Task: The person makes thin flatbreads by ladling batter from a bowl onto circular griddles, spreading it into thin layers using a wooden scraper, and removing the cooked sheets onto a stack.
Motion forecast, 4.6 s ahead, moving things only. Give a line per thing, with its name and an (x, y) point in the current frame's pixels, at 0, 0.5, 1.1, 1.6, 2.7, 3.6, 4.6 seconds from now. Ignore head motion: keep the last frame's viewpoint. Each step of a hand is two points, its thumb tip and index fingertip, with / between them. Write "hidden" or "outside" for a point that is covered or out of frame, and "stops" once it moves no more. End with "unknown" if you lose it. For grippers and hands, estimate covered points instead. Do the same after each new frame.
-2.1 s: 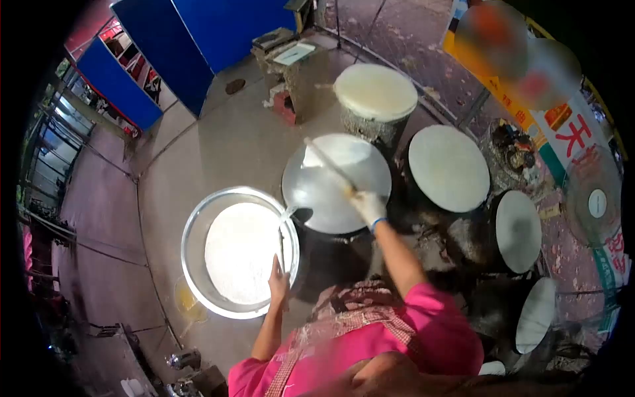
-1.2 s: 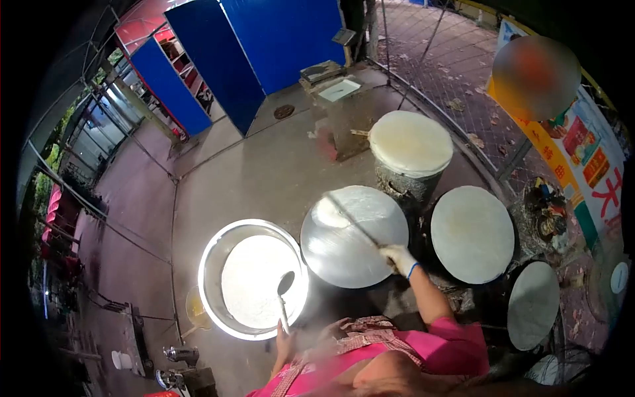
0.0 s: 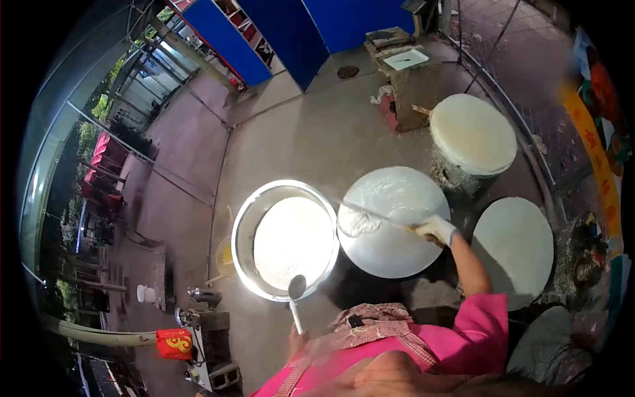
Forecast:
metal ladle with white handle: (295, 308) (291, 313) (280, 319) (263, 326) (288, 324) (302, 320) (311, 278)
long wooden scraper: (382, 218) (376, 231) (422, 274) (372, 299) (394, 285) (400, 258) (407, 253)
left hand: (307, 331)/(300, 322) (304, 336)/(297, 326) (291, 345)/(284, 332) (267, 347)/(263, 333) (287, 348)/(282, 355) (299, 341)/(296, 347) (310, 290)/(304, 298)
right hand: (418, 232)/(419, 234) (418, 237)/(425, 239) (468, 291)/(470, 291) (376, 328)/(383, 322) (402, 314)/(408, 309) (402, 276)/(411, 274) (424, 294)/(432, 286)

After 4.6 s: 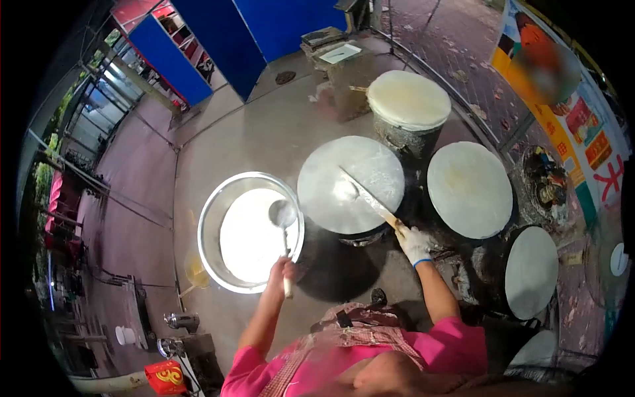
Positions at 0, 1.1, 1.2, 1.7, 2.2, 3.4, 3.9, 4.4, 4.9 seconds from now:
metal ladle with white handle: (286, 243) (308, 267) (315, 272) (385, 281) (387, 267) (468, 188) (438, 195) (453, 195) (444, 196)
long wooden scraper: (371, 198) (363, 232) (404, 243) (492, 279) (465, 272) (489, 223) (483, 215) (474, 211) (468, 207)
left hand: (287, 257)/(283, 265) (302, 284)/(306, 283) (309, 287)/(307, 295) (374, 296)/(385, 293) (378, 278)/(388, 275) (464, 190)/(467, 192) (435, 205)/(434, 208) (461, 199)/(454, 199) (453, 201)/(447, 204)
right hand: (399, 232)/(404, 224) (387, 285)/(400, 275) (411, 289)/(423, 283) (488, 324)/(492, 324) (462, 324)/(466, 320) (489, 264)/(492, 264) (485, 257)/(487, 256) (475, 256)/(475, 254) (479, 250)/(481, 250)

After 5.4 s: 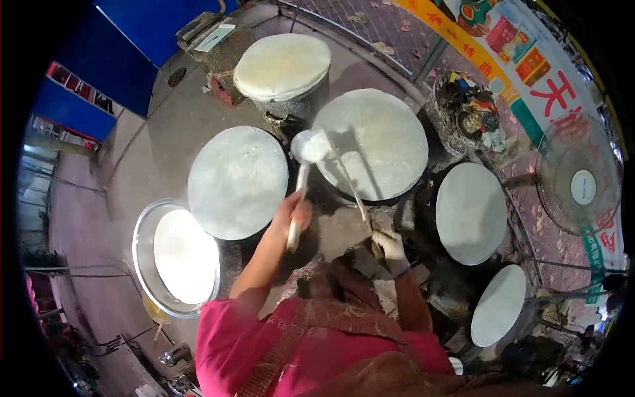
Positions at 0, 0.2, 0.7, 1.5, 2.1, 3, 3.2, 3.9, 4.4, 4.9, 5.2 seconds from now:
metal ladle with white handle: (302, 183) (287, 206) (276, 239) (325, 253) (412, 327) (381, 348) (384, 341) (403, 366) (407, 377) (355, 369) (219, 359)
long wooden scraper: (350, 184) (364, 162) (362, 172) (401, 252) outside (393, 379) (425, 383) outside outside (458, 392) (304, 303)
thin round flatbread: (455, 365) (455, 365) (455, 365) (455, 365) (455, 365) outside outside outside outside stops
left hand: (300, 189)/(295, 207) (280, 213)/(278, 230) (269, 252)/(282, 248) (298, 272)/(303, 275) (408, 318)/(402, 324) (374, 345)/(377, 353) (372, 340)/(375, 346) (393, 365)/(394, 370) (400, 375)/(401, 381) (343, 369)/(349, 379) (222, 375)/(223, 361)
right hand: (374, 235)/(371, 230) (380, 230)/(376, 227) (380, 219)/(386, 215) (396, 298)/(398, 290) outside outside outside outside outside outside (338, 344)/(344, 335)

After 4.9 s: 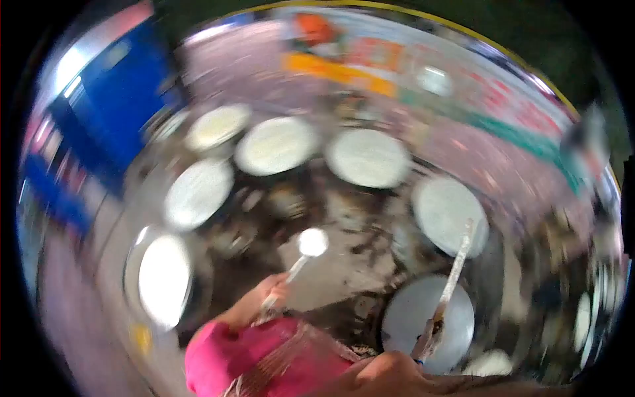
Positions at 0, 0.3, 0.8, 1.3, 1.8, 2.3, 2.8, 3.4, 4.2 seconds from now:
metal ladle with white handle: (295, 268) (174, 284) (171, 310) (73, 263) (88, 261) (198, 232) (418, 299) (471, 302) (388, 268)
long wooden scraper: (452, 281) (239, 223) (167, 279) (110, 238) (130, 248) (243, 267) (419, 378) (432, 354) (431, 358)
left hand: (286, 275)/(294, 283) (176, 304)/(179, 292) (173, 313)/(175, 316) (75, 267)/(76, 268) (89, 268)/(91, 268) (195, 232)/(188, 239) (408, 306)/(411, 303) (441, 307)/(461, 297) (358, 264)/(378, 260)
right hand: (433, 321)/(436, 319) (273, 250)/(277, 244) (178, 273)/(184, 268) (131, 245)/(131, 235) (151, 258)/(158, 260) (254, 304)/(263, 299) outside (393, 364)/(396, 368) (401, 356)/(403, 355)

